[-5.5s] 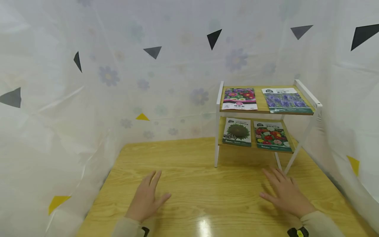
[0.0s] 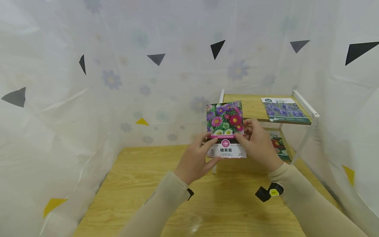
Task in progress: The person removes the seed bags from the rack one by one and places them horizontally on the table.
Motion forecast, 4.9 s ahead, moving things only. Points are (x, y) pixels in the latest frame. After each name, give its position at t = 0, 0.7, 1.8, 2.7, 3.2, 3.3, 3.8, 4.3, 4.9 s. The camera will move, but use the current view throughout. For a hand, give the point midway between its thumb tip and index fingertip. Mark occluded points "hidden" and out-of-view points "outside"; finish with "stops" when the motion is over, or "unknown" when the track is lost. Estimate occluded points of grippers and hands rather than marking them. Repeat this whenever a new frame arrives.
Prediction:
pink aster seed bag: (226, 130) (192, 166) (163, 197) (161, 200) (162, 201) (161, 201) (161, 203) (162, 203) (165, 202)
left hand: (221, 147) (183, 163) (155, 194) (153, 200) (153, 201) (153, 201) (152, 203) (154, 202) (157, 185)
right hand: (240, 130) (204, 166) (177, 197) (175, 199) (175, 199) (175, 199) (174, 200) (176, 198) (195, 180)

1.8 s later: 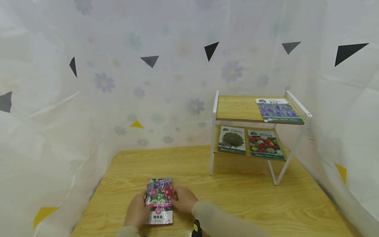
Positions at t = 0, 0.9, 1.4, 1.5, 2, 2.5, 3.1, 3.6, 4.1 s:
left hand: (151, 198) (149, 204) (149, 205) (149, 205) (149, 207) (150, 206) (153, 188) (163, 172) (183, 158)
right hand: (174, 200) (172, 202) (171, 202) (171, 202) (171, 203) (172, 201) (191, 182) (213, 167) (240, 152)

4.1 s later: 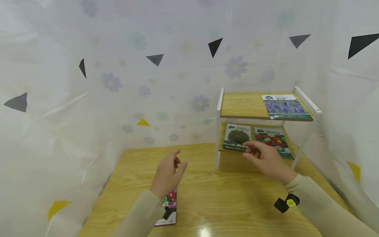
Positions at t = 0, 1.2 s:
left hand: (187, 156) (266, 116)
right hand: (245, 150) (293, 105)

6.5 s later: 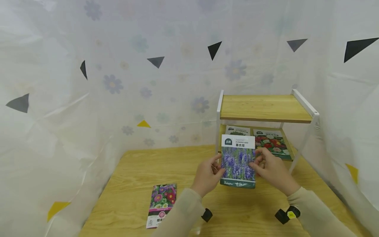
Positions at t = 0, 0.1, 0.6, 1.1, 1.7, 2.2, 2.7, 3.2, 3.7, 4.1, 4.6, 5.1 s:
lavender seed bag: (238, 161) (236, 164) (225, 174) (215, 181) (207, 191) (198, 199) stops
left hand: (226, 162) (224, 165) (214, 175) (206, 182) (197, 192) (191, 203) (189, 206) (189, 207) (191, 207) (190, 206) stops
right hand: (252, 160) (250, 162) (237, 171) (227, 177) (217, 185) (208, 192) (205, 195) stops

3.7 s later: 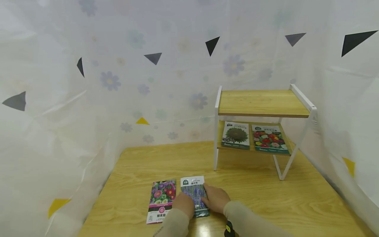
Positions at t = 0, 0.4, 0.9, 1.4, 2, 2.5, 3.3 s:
left hand: (190, 203) (189, 202) (188, 203) (186, 203) (199, 180) (210, 167) (234, 147)
right hand: (204, 192) (204, 192) (204, 192) (204, 191) (212, 188) (228, 170) (248, 139)

